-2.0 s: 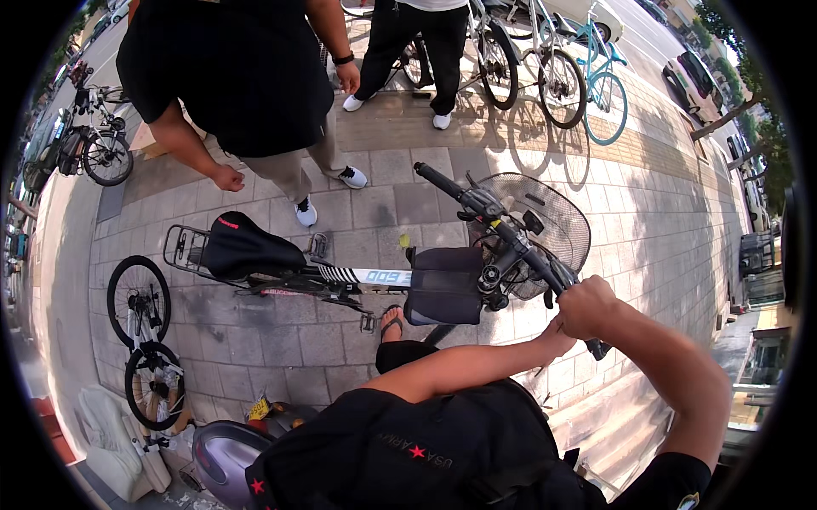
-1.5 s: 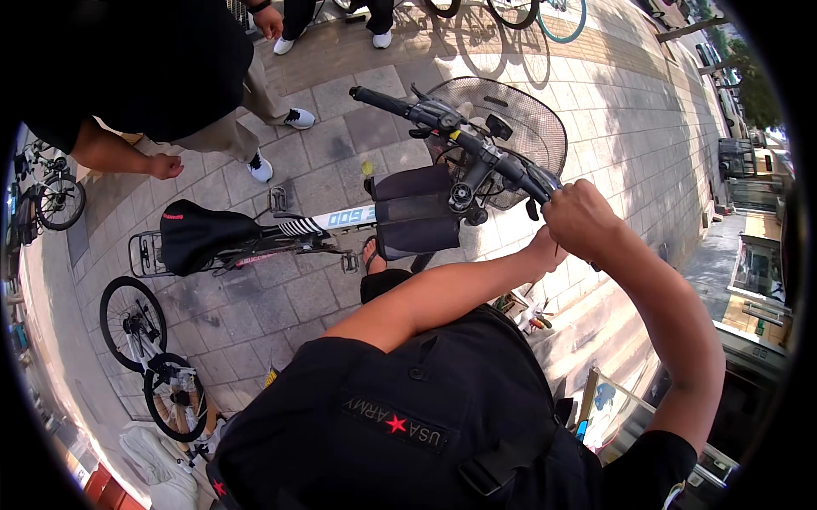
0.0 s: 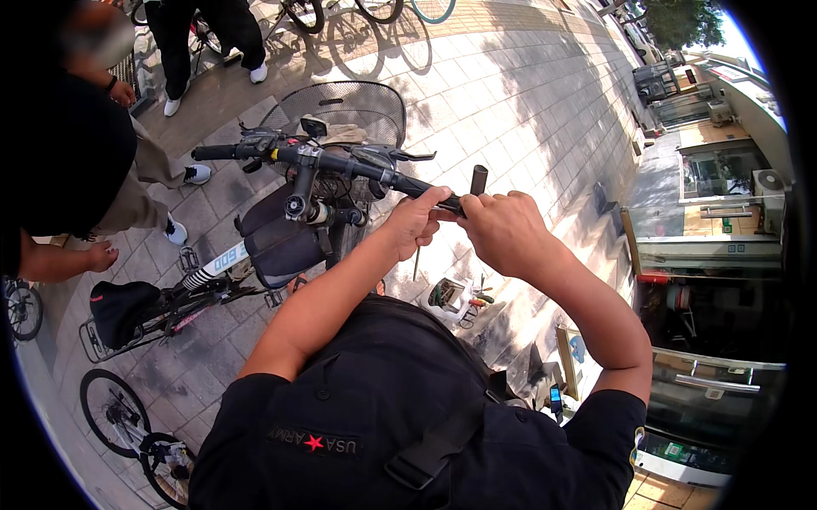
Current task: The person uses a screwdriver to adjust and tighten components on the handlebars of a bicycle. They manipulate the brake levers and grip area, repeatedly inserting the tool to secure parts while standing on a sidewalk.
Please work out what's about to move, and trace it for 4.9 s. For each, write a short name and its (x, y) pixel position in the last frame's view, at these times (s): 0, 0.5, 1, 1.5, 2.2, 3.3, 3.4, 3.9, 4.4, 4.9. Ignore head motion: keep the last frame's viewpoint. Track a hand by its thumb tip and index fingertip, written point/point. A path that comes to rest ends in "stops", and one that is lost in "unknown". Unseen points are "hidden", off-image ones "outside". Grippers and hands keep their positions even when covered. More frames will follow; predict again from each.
black bicycle with wire basket: (266, 242) (263, 234) (265, 239) (267, 240) (264, 241) (265, 239) (266, 237) (275, 240) (319, 241) (306, 251)
black three-way hex wrench: hidden (461, 202) hidden hidden hidden hidden hidden (472, 220) (513, 242) (476, 302)
left hand: (447, 190)/(449, 203) (444, 190)/(448, 203) (441, 192)/(447, 203) (447, 191)/(450, 204) (448, 201)/(449, 217) (457, 209)/(460, 221) (456, 207)/(457, 219) (448, 202)/(447, 216) (423, 188)/(433, 198) (424, 193)/(430, 202)
right hand: (467, 223)/(480, 217) (478, 234)/(461, 202) (459, 213)/(491, 226) (475, 233)/(471, 217) (449, 235)/(499, 238) (465, 222)/(496, 252) (461, 223)/(495, 249) (463, 225)/(486, 240) (498, 240)/(490, 240) (486, 293)/(477, 291)

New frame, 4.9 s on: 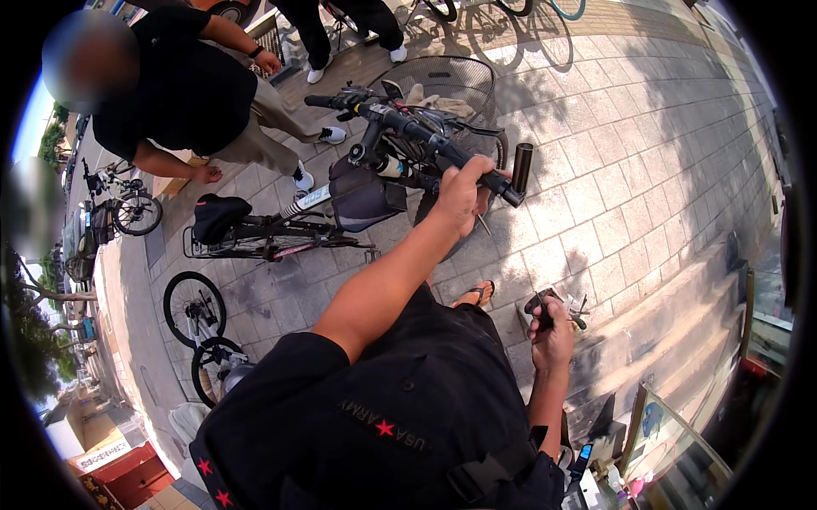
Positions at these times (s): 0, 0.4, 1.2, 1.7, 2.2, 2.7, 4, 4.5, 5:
black bicycle with wire basket: (357, 191) (374, 183) (423, 175) (430, 177) (429, 178) (427, 148) (432, 170) (404, 166) (395, 173)
black three-way hex wrench: (541, 310) (497, 345) (507, 362) (526, 359) hidden hidden (596, 346) (613, 207) (622, 156)
long silver L-shaped hex key: (483, 222) (475, 229) (485, 222) (475, 219) hidden hidden (482, 247) (460, 251) hidden
black handlebar bar end: hidden hidden hidden hidden (379, 459) (379, 459) (621, 327) (611, 181) (612, 136)
left hand: (488, 161)/(496, 173) (477, 167)/(489, 178) (473, 146)/(486, 161) (463, 137)/(483, 155) (474, 129)/(484, 171) (491, 113)/(489, 132) (472, 165)/(485, 182) (466, 193)/(460, 196) (408, 301)/(385, 296)
right hand: (554, 304)/(547, 298) (508, 337)/(501, 331) (528, 348)/(513, 348) (542, 345)/(533, 341) (476, 396)/(471, 391) (368, 472)/(372, 474) (631, 324)/(616, 316) (614, 170)/(605, 180) (609, 124)/(605, 136)

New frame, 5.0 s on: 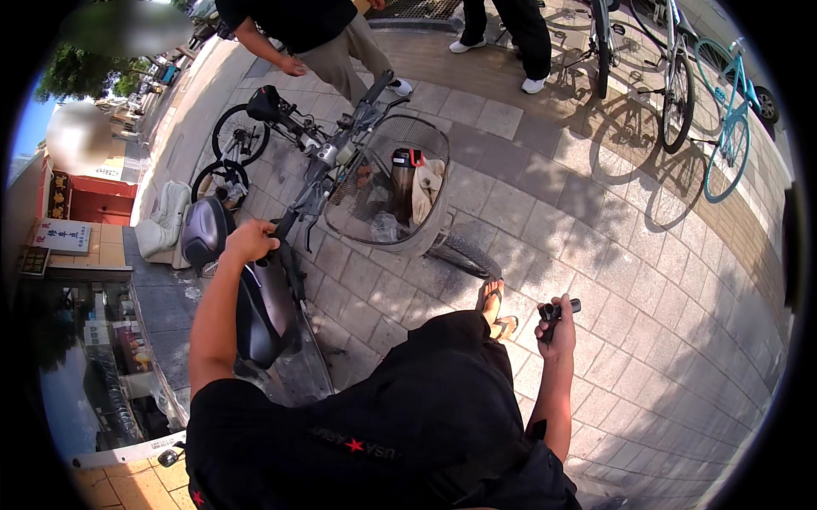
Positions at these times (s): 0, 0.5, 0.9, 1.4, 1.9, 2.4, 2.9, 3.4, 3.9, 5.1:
black three-way hex wrench: (548, 331) (580, 303) (572, 233) (472, 121) (464, 130) (454, 142) (442, 158) (368, 172) (294, 191) (341, 274)
long silver L-shaped hex key: hidden hidden hidden hidden (251, 229) (395, 174) (439, 86) (409, 118) (380, 151) (359, 160)
black handlebar bar end: (559, 309) (587, 277) (568, 207) (458, 102) (424, 120) (409, 119) (408, 169) (393, 159) (323, 161) (331, 266)
left hand: (275, 245)/(273, 232) (256, 235)/(254, 223) (257, 232)/(254, 228) (261, 216)/(261, 211) (254, 222)/(247, 219) (402, 139)/(380, 163) (421, 150)/(427, 143) (406, 135)/(385, 144) (309, 184)/(280, 193) (337, 255)/(327, 271)
right hand: (569, 297)/(556, 302) (591, 261)/(578, 274) (563, 197)/(562, 211) (448, 118)/(454, 122) (424, 136)/(433, 137) (431, 123)/(428, 130) (385, 91)/(400, 110) (339, 142)/(346, 163) (354, 135)/(365, 147) (355, 151)/(367, 159)

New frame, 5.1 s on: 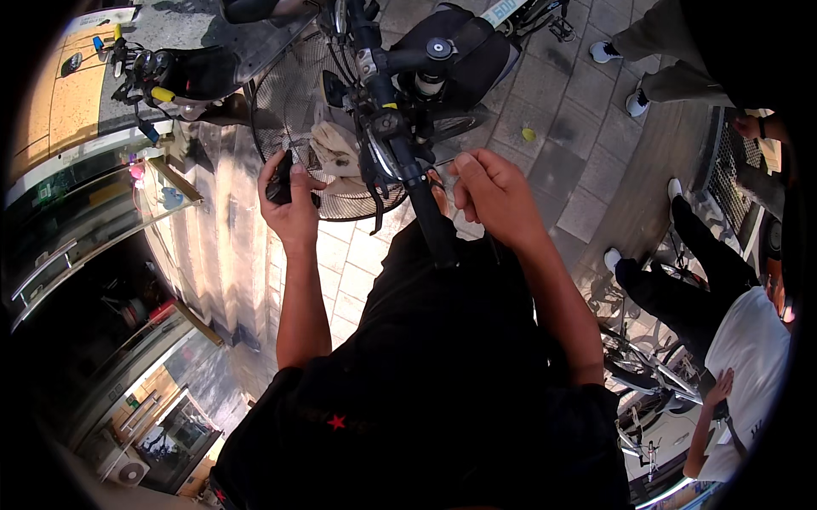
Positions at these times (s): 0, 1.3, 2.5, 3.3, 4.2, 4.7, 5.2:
black bicycle with wire basket: (440, 64) (444, 57) (456, 50) (451, 46) (445, 57) (433, 70) (439, 60)
black three-way hex wrench: (280, 186) (366, 174) hidden hidden (377, 199) (367, 208) (369, 207)
long silver L-shaped hex key: (447, 166) (455, 177) hidden hidden (450, 173) (479, 242) (439, 232)
black handlebar bar end: (283, 168) (361, 170) hidden hidden (356, 170) (344, 175) (347, 174)
left hand: (300, 166)/(283, 152) (401, 175)/(401, 165) (372, 145)/(373, 155) (367, 137)/(368, 155) (385, 160)/(389, 173) (365, 165)/(377, 172) (373, 165)/(382, 167)
right hand: (462, 159)/(451, 174) (453, 173)/(450, 175) (432, 119)/(436, 113) (441, 126)/(455, 125) (459, 164)/(455, 171) (440, 155)/(437, 177) (436, 158)/(433, 182)

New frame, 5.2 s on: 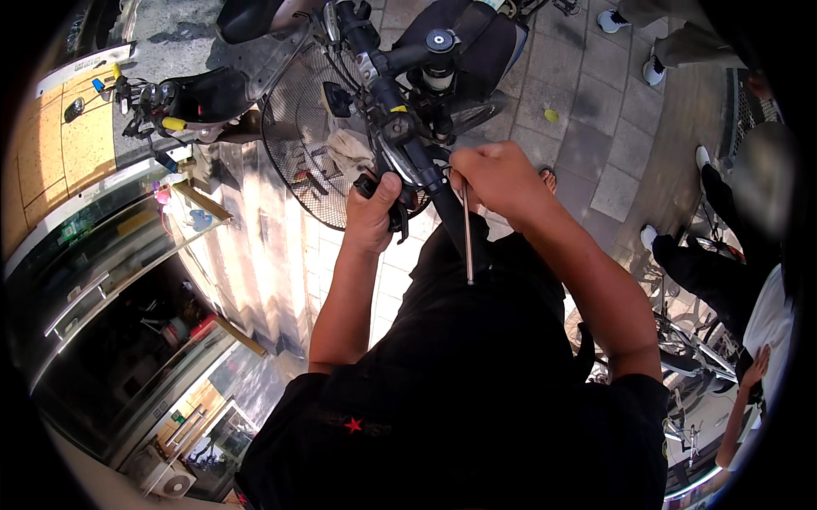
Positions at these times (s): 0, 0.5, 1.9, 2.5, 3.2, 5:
black three-way hex wrench: (393, 217) (399, 213) (399, 207) (400, 204) (421, 200) (407, 176)
long silver L-shaped hex key: (467, 236) (480, 218) (458, 125) (459, 140) (475, 135) (550, 191)
black handlebar bar end: (366, 186) (372, 185) (368, 180) (364, 179) (389, 177) (367, 157)
left hand: (391, 174)/(402, 174) (398, 174)/(407, 172) (391, 165)/(404, 160) (388, 157)/(399, 158) (405, 157)/(415, 159) (361, 145)/(391, 147)
right hand: (456, 159)/(456, 184) (472, 212)/(476, 214) (481, 138)/(469, 123) (470, 141)/(457, 129) (478, 129)/(465, 117) (552, 216)/(546, 199)

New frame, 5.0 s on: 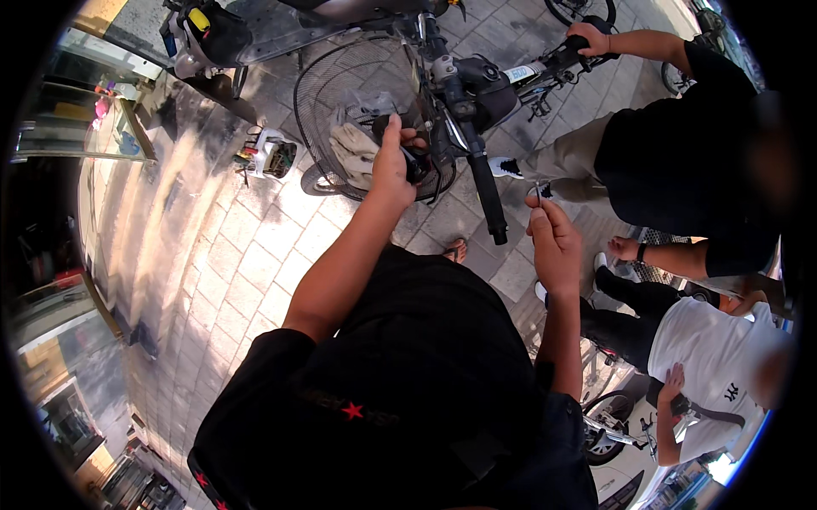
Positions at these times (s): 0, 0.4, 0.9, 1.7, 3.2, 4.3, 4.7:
black three-way hex wrench: (414, 163) (383, 159) (400, 210) (489, 261) (478, 42) (481, 34) (478, 28)
long silver L-shaped hex key: (537, 198) (452, 190) (429, 219) (545, 180) (495, 77) (493, 72) (492, 62)
black handlebar bar end: (389, 133) (377, 151) (399, 229) (501, 249) (457, 248) (489, 227) (489, 227)
left hand: (395, 119)/(412, 135) (353, 128)/(383, 134) (395, 178)/(434, 176) (512, 297)/(516, 245) (505, 32)/(495, 36) (510, 24)/(497, 30) (504, 18)/(492, 22)
right hand: (537, 213)/(530, 205) (455, 207)/(449, 195) (437, 216)/(436, 211) (524, 255)/(472, 262) (463, 231)/(493, 229) (553, 234)/(552, 223) (567, 267)/(558, 250)

